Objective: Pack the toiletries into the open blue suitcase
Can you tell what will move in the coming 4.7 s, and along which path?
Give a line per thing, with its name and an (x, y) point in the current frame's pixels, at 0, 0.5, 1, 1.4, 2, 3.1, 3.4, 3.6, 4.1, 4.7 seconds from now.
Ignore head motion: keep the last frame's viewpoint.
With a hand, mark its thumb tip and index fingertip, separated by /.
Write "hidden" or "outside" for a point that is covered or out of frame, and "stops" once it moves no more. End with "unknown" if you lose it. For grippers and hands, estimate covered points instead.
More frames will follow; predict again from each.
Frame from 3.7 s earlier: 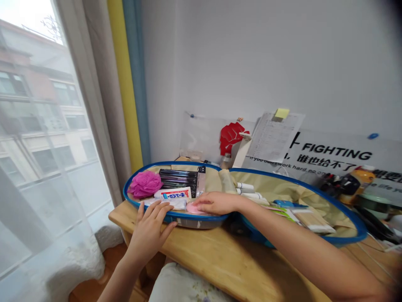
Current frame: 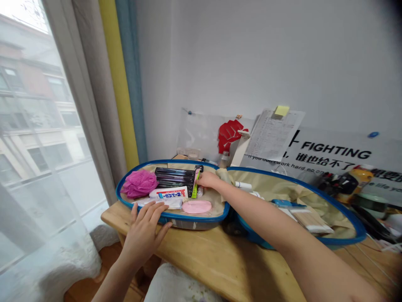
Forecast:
pink and green sachet: (264, 210) (264, 210) (263, 209) (262, 209) (212, 168) (198, 185) stops
pink and green sachet: (269, 217) (269, 217) (269, 217) (269, 217) (269, 217) (269, 217) (269, 217) (269, 217) (268, 214) (224, 167)
right hand: (194, 182)/(197, 182) (218, 162)/(221, 168) (262, 214)/(260, 209) (256, 209)/(262, 207) (212, 163)/(213, 165) (203, 166)/(206, 168) (241, 190)/(245, 190) (265, 218)/(260, 212) (267, 217)/(263, 213) (224, 156)/(225, 161)

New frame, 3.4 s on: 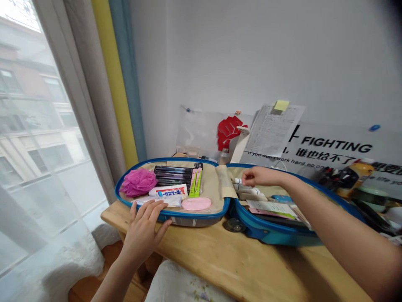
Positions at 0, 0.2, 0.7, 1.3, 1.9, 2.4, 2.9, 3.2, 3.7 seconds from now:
pink and green sachet: (270, 212) (270, 212) (268, 210) (223, 163) (202, 181) stops
right hand: (241, 187)/(244, 186) (265, 213)/(260, 208) (267, 213)/(263, 209) (223, 153)/(224, 158) (200, 174)/(203, 175) (200, 177)/(204, 178) (200, 177)/(204, 177) (198, 186)/(201, 186) (197, 188)/(200, 188)

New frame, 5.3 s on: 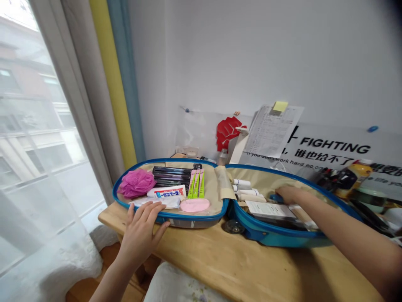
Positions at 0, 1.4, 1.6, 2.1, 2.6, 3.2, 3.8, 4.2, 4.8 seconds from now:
small blue bottle: (277, 198) (156, 193) stops
long cream tube: (249, 192) (249, 192) (249, 192) (249, 192) (249, 192) (249, 192) (253, 182) (190, 172) (167, 183)
right hand: (272, 190)/(275, 189) (158, 196)/(161, 189) (160, 191)/(162, 186) (237, 167)/(238, 168) (248, 191)/(248, 190) (256, 198)/(256, 198) (261, 181)/(261, 181) (197, 171)/(200, 170) (173, 184)/(175, 182)

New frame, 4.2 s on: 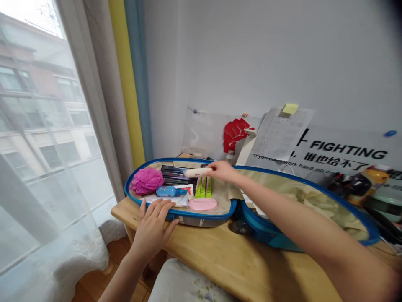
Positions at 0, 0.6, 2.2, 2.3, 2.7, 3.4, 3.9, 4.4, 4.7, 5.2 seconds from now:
long cream tube: (199, 172) (176, 183) stops
white squeeze tube: hidden (256, 193) hidden (254, 166) (188, 172) (175, 178) stops
small clear-capped bottle: (249, 189) (249, 189) (249, 189) (249, 189) (249, 189) (249, 189) (249, 189) (249, 189) (248, 189) (207, 165)
right hand: (205, 171)/(208, 171) (181, 184)/(183, 182) unknown

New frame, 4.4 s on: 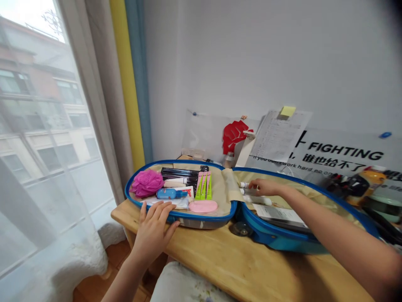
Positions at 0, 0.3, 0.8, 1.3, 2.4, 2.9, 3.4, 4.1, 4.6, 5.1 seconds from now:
small clear-capped bottle: (249, 191) (248, 190) (207, 166) (170, 176) stops
slim white bottle: (247, 185) (247, 185) (247, 185) (247, 185) (247, 185) (249, 179) (219, 173) (189, 181) (192, 186) (191, 187)
right hand: (249, 191)/(249, 188) (247, 192)/(247, 189) (208, 169)/(210, 166) (169, 176)/(172, 173) (247, 188)/(247, 184) (249, 183)/(251, 180) (224, 178)/(221, 173) (194, 185)/(195, 180) (194, 190)/(195, 185) (196, 189)/(197, 185)

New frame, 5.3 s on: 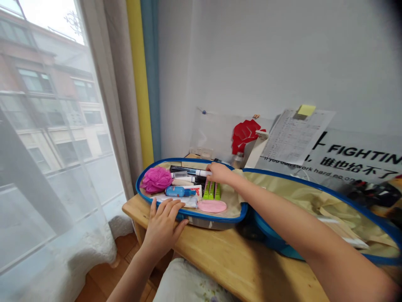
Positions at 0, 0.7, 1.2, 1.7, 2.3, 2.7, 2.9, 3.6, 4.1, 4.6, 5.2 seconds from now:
slim white bottle: (199, 173) (179, 182) (182, 181) stops
white rectangular box: (294, 219) (294, 219) (294, 219) (288, 218) (291, 214) (231, 157) (194, 158) (175, 166) (179, 165) stops
small white and orange box: (258, 189) (258, 189) (258, 189) (258, 189) (258, 189) (258, 189) (258, 189) (258, 189) (258, 189) (257, 187) (217, 186)
right hand: (204, 178)/(205, 173) (179, 184)/(180, 180) (244, 167)/(247, 166) (292, 211)/(290, 209) (317, 223)/(292, 209) (241, 164)/(237, 153) (203, 161)/(203, 154) (183, 165)/(184, 159) (254, 177)/(259, 179) (254, 181)/(255, 181) (219, 186)/(219, 185)

